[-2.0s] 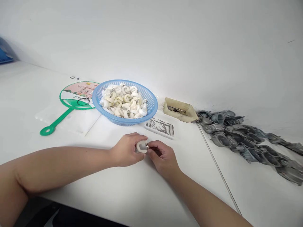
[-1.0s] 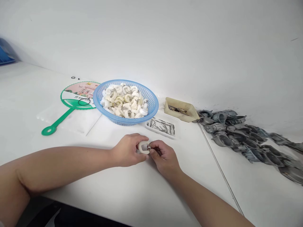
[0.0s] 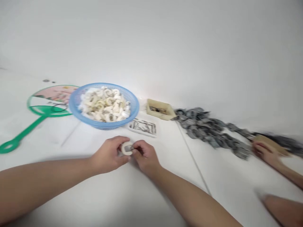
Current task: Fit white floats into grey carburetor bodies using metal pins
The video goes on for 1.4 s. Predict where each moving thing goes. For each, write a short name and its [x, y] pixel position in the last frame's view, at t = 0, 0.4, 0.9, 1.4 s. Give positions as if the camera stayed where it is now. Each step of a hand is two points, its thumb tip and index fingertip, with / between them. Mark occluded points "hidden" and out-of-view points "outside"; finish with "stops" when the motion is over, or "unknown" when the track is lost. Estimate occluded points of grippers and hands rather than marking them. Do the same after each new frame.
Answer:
left hand: [129, 155]/[131, 142] [131, 159]/[128, 146] stops
right hand: [134, 149]/[134, 149] [134, 157]/[133, 155] [136, 160]/[133, 156] [135, 159]/[132, 155]

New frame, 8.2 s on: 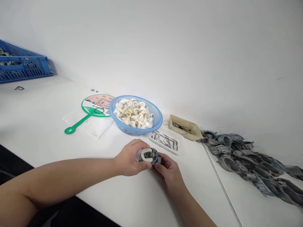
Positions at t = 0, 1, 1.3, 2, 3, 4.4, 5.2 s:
white plastic float: [147, 154] [146, 157] [146, 158] [146, 158] [148, 158] [147, 159] [147, 165]
grey carburetor body: [151, 158] [149, 161] [150, 161] [150, 162] [150, 161] [150, 164] [150, 169]
left hand: [150, 165]/[150, 150] [149, 167]/[150, 154] [151, 169]/[150, 153] [150, 169]/[151, 153] [149, 168]/[152, 153] [151, 169]/[153, 154] [149, 171]/[152, 160]
right hand: [154, 161]/[152, 154] [151, 166]/[149, 152] [151, 165]/[149, 152] [150, 165]/[149, 153] [152, 166]/[151, 152] [156, 136]/[159, 133] [158, 139]/[160, 136]

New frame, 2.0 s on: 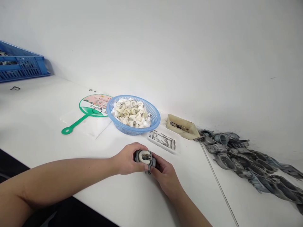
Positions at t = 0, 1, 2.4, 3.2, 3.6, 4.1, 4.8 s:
white plastic float: [144, 157] [145, 157] [145, 158] [145, 163] [144, 164] [145, 160] [145, 158]
grey carburetor body: [147, 161] [148, 160] [147, 162] [147, 168] [147, 168] [147, 164] [147, 162]
thin metal pin: hidden hidden hidden hidden hidden [170, 159] [152, 168]
left hand: [147, 168]/[148, 152] [147, 166]/[149, 152] [148, 168]/[150, 152] [146, 170]/[150, 158] [147, 170]/[149, 159] [147, 168]/[149, 155] [147, 167]/[150, 154]
right hand: [148, 164]/[147, 152] [149, 164]/[149, 151] [154, 135]/[157, 133] [156, 139]/[158, 135] [158, 136]/[161, 134] [171, 160]/[169, 163] [156, 170]/[153, 173]

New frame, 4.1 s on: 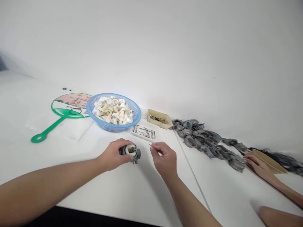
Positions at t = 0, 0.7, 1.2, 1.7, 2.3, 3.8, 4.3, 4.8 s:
thin metal pin: [151, 145] [137, 156] [136, 156] [136, 155] [136, 154] [135, 151] hidden hidden
right hand: [152, 146]/[150, 148] [140, 157]/[138, 159] [140, 156]/[137, 159] [141, 157]/[137, 160] [140, 157]/[137, 160] [137, 154]/[135, 155] [137, 155]/[135, 155] [137, 153]/[135, 152]

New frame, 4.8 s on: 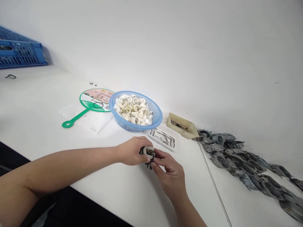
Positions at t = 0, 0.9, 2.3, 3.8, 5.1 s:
white plastic float: [148, 152] [149, 152] [149, 154] [164, 164] hidden
grey carburetor body: [149, 156] [149, 156] [148, 159] [162, 166] hidden
left hand: [149, 159]/[152, 152] [150, 160]/[151, 155] [148, 164]/[153, 155] [146, 160]/[148, 142] [146, 162]/[145, 150]
right hand: [154, 163]/[152, 161] [155, 161]/[153, 160] [154, 160]/[158, 150] [160, 172]/[172, 155] [238, 199]/[268, 200]

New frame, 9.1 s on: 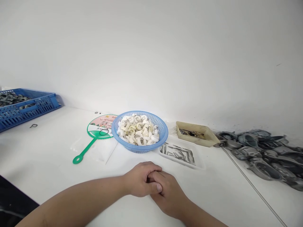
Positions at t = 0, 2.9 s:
left hand: [161, 190]/[164, 170] [160, 189]/[165, 162]
right hand: [152, 186]/[148, 185] [154, 188]/[151, 164]

